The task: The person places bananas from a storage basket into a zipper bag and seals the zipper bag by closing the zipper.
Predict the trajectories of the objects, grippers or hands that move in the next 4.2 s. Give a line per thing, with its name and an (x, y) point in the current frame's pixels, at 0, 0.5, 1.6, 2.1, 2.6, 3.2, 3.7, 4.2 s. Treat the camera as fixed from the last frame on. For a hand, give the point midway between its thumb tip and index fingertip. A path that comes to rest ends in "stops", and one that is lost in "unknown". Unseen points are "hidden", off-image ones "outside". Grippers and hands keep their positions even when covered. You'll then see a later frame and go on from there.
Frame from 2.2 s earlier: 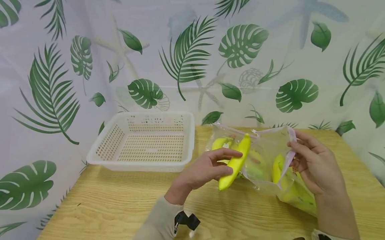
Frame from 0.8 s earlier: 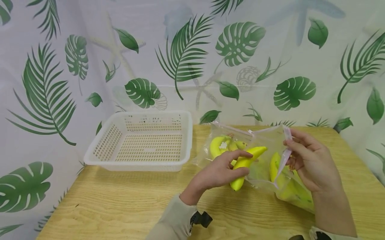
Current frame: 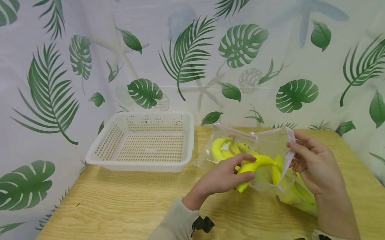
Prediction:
yellow banana: (253, 165) (258, 169) (266, 172) (276, 167) hidden hidden hidden hidden
large clear zipper bag with pink lettering holding bananas: (283, 172) (284, 173) (285, 173) (294, 171) (307, 158) (312, 166) (311, 175) (315, 173)
left hand: (256, 164) (254, 167) (255, 164) (263, 150) (291, 124) (280, 130) (291, 146) (302, 156)
right hand: (287, 136) (288, 137) (295, 136) (316, 129) (353, 133) (355, 133) (338, 135) (340, 117)

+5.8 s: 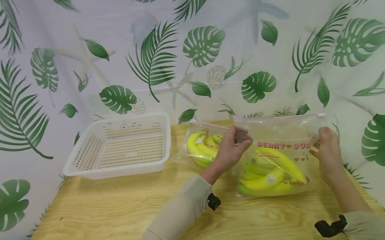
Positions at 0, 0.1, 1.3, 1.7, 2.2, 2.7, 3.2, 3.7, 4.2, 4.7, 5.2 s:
left hand: (252, 135) (254, 136) (244, 130) (238, 125) (231, 120) (293, 117) (318, 121) (305, 123) (296, 122) (279, 123) (261, 124)

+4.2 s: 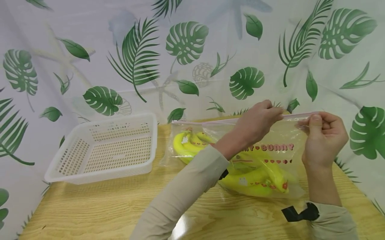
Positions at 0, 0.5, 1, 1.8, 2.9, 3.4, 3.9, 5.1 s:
large clear zipper bag with pink lettering holding bananas: (262, 157) (263, 157) (264, 157) (264, 156) (267, 155) (274, 160) (268, 158) (265, 153)
left hand: (281, 118) (264, 119) (247, 121) (228, 121) (245, 155) (251, 158) (248, 161) (258, 158)

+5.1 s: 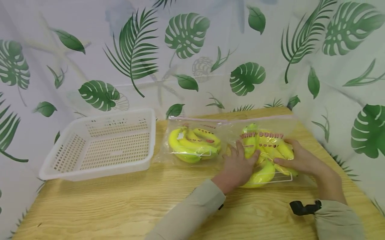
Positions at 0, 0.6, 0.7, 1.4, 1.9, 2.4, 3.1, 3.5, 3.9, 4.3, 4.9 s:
large clear zipper bag with pink lettering holding bananas: (265, 151) (261, 150) (259, 148) (261, 150) (256, 147) (255, 148) (255, 145) (256, 145) (256, 147) (255, 142) (256, 135)
left hand: (258, 155) (258, 153) (260, 153) (266, 160) (258, 153) (257, 159) (262, 162) (262, 168) (247, 158) (251, 146) (252, 140)
right hand: (279, 146) (272, 149) (274, 148) (271, 150) (272, 141) (271, 142) (273, 139) (273, 141) (273, 142) (277, 139) (258, 123)

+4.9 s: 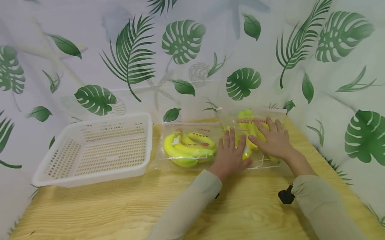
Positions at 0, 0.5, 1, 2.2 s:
left hand: (249, 144) (243, 144) (242, 149) (209, 142)
right hand: (254, 127) (242, 124) (235, 118) (243, 133)

